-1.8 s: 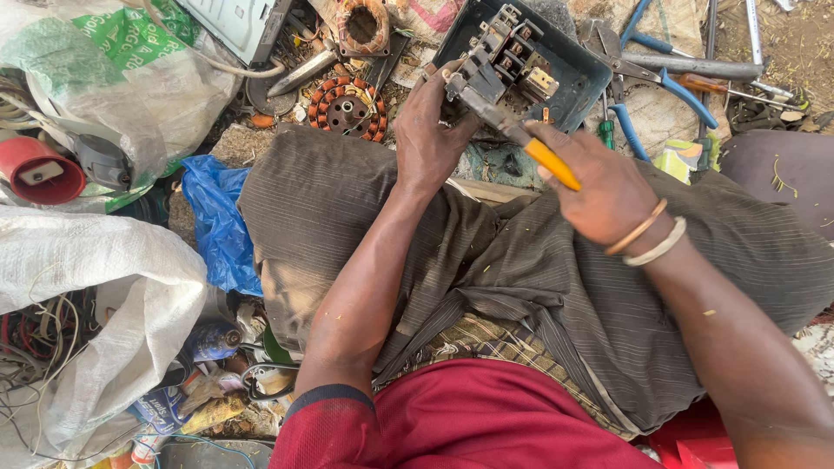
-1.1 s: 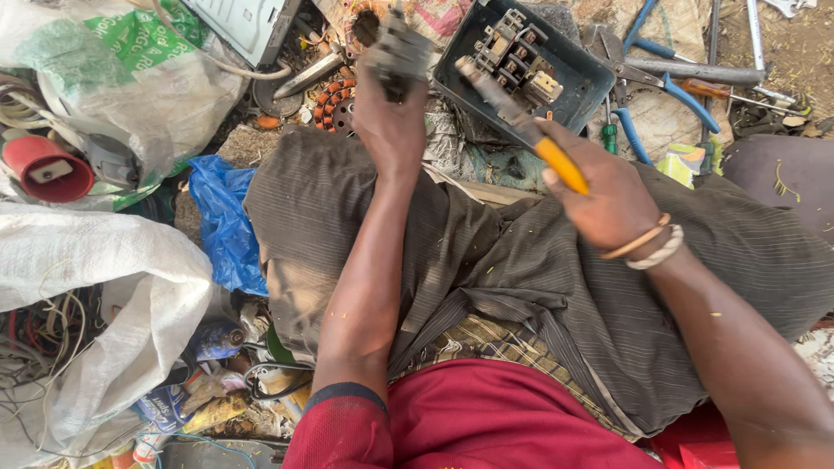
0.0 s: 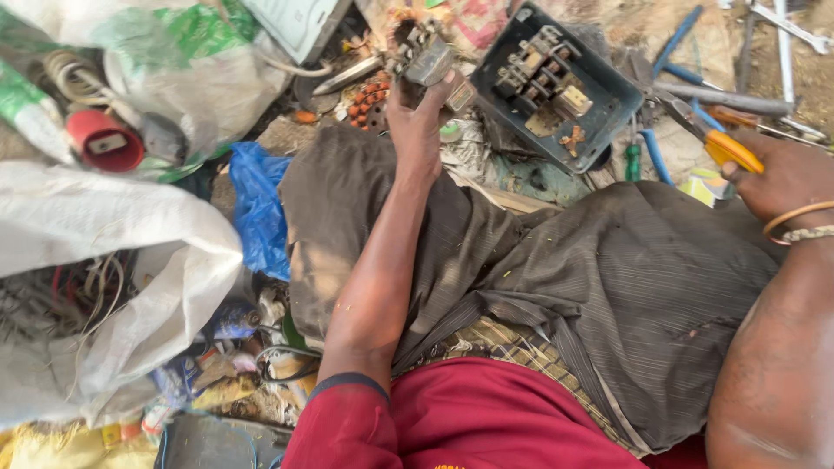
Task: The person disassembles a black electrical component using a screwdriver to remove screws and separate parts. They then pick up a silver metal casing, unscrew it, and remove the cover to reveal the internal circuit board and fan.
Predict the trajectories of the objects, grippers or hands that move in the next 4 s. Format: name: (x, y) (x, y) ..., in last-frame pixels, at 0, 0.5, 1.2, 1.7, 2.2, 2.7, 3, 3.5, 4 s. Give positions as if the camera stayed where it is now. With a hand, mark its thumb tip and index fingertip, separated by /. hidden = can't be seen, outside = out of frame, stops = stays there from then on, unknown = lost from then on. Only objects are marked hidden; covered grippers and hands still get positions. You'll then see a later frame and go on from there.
yellow-handled pliers: (710, 137) (739, 145) (701, 147) stops
dark blue-grey electrical switch box: (558, 87) (558, 87) (565, 71) stops
small copper contact piece: (572, 139) (572, 139) hidden hidden (576, 120) (588, 147) (595, 165) hidden hidden
right hand: (724, 165)/(729, 135) (749, 171)/(750, 148) (567, 138)/(601, 115) (570, 134)/(589, 123) (573, 134)/(586, 124) (610, 84)/(568, 110) (641, 101)/(578, 128) outside (799, 168)/(812, 159)

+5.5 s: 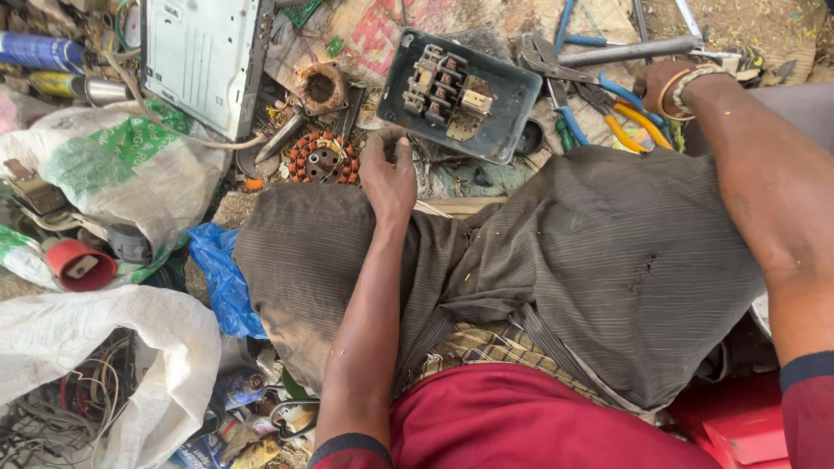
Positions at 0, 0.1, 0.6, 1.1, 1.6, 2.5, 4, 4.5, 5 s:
dark blue-grey electrical switch box: (460, 96) (460, 96) (443, 86) (394, 83) (399, 84) (405, 90) (400, 86) stops
orange-handled screwdriver: hidden hidden (675, 96) (619, 113) (532, 139) (468, 133) (460, 114) stops
left hand: (404, 143)/(398, 136) (424, 145)/(420, 138) (504, 147)/(493, 145) (444, 136)/(407, 107) (446, 135)/(392, 115) (448, 144)/(391, 130) (444, 137)/(395, 130) stops
right hand: (649, 104)/(637, 91) (647, 103)/(638, 90) (652, 86)/(660, 65) (662, 63)/(663, 50) (559, 139)/(561, 127) (488, 131)/(490, 133) (477, 110)/(495, 98) (479, 116)/(492, 108) (477, 108)/(489, 104)

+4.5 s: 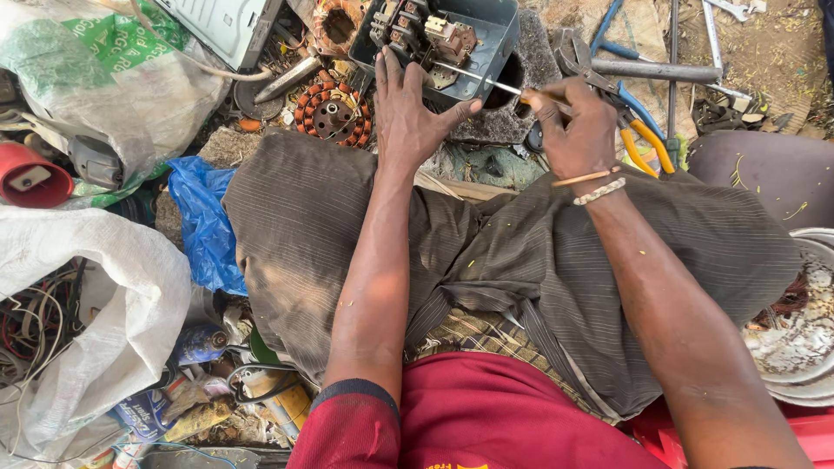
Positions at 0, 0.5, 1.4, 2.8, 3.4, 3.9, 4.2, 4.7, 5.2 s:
orange-handled screwdriver: (523, 92) (519, 90) (520, 87) (527, 120) (520, 123) (523, 121) (522, 120) (519, 122) (524, 108)
left hand: (479, 109)/(426, 90) (475, 106)/(426, 87) (462, 105)/(425, 85) (402, 75)/(395, 78) (408, 75)/(394, 77) stops
right hand: (531, 94)/(543, 89) (531, 85)/(540, 84) (534, 88)/(535, 86) (546, 120)/(555, 143) (543, 116)/(537, 144) (547, 114)/(539, 139) (547, 114)/(540, 138) (546, 116)/(536, 141) (541, 108)/(547, 114)

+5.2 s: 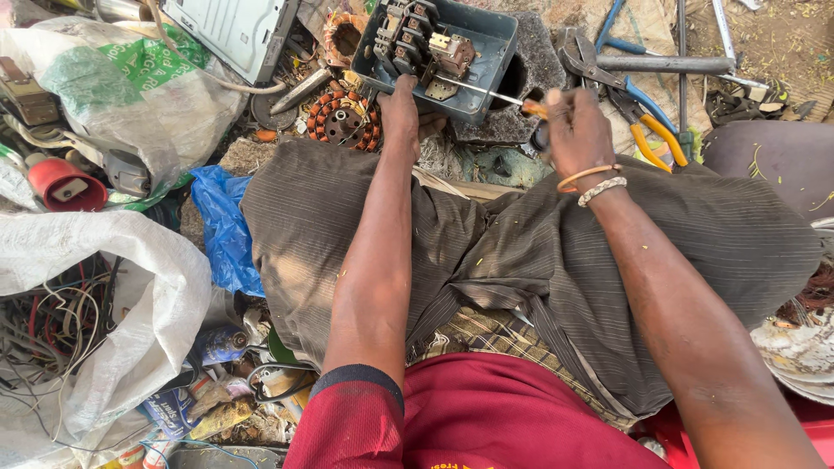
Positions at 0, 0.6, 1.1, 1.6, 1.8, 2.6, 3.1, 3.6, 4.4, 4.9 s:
dark blue-grey electrical switch box: (435, 55) (434, 55) (434, 55) (438, 54) (435, 57) (433, 54) (431, 54) (431, 62) (425, 77) (432, 79)
orange-handled screwdriver: (523, 104) (525, 110) (524, 108) (526, 106) (524, 107) (593, 100) (611, 102) (626, 95) (609, 112) (517, 113)
left hand: (412, 78)/(401, 86) (413, 78)/(403, 86) (413, 78)/(400, 85) (414, 78)/(402, 86) (412, 78)/(401, 87) (407, 79)/(398, 85) (409, 87)/(378, 82) (408, 93)/(371, 80) (402, 103)/(361, 89) (400, 103)/(390, 96)
right hand: (539, 103)/(546, 109) (550, 105)/(543, 118) (546, 106)/(541, 117) (538, 101)/(545, 107) (531, 105)/(543, 103) (604, 103)/(601, 90) (645, 99)/(633, 91) (655, 93)/(644, 88) (634, 104)/(625, 104) (544, 114)/(549, 126)

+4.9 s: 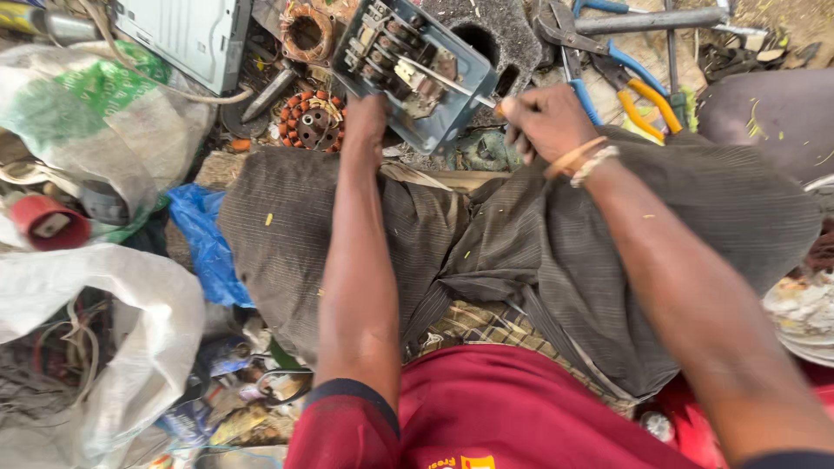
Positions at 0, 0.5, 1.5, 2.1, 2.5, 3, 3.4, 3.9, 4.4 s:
dark blue-grey electrical switch box: (414, 73) (412, 66) (404, 64) (403, 63) (400, 60) (391, 71) stops
orange-handled screwdriver: (498, 107) (520, 111) (501, 98) (501, 91) (487, 88) (489, 105) (477, 96) (488, 95) (497, 86)
left hand: (384, 102)/(374, 95) (380, 97)/(374, 81) (382, 98)/(375, 84) (378, 96)/(378, 90) (375, 97)/(374, 95) (371, 103)/(359, 88) (366, 95)/(369, 94) (368, 94)/(368, 88) (366, 100)/(353, 97)
right hand: (526, 105)/(533, 116) (524, 125)/(530, 112) (502, 104)/(504, 100) (503, 107)/(508, 89) (488, 89)/(485, 99) (480, 101)/(484, 94) (483, 98)/(484, 113) (487, 101)/(485, 98) (516, 82)/(517, 90)

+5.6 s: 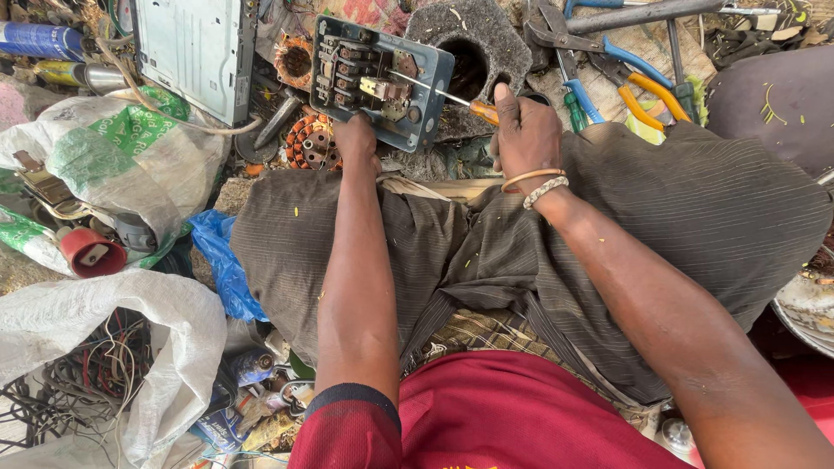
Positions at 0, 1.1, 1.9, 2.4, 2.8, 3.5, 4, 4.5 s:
orange-handled screwdriver: (472, 106) (475, 97) (472, 92) (468, 90) (476, 92) (481, 94) (481, 93) (476, 86)
right hand: (497, 89)/(495, 127) (486, 97)/(492, 85) (484, 93)/(495, 82) (481, 93)/(492, 84) (496, 81)/(499, 101) (498, 94)/(501, 95) (500, 95)/(502, 93) (489, 92)/(502, 81)

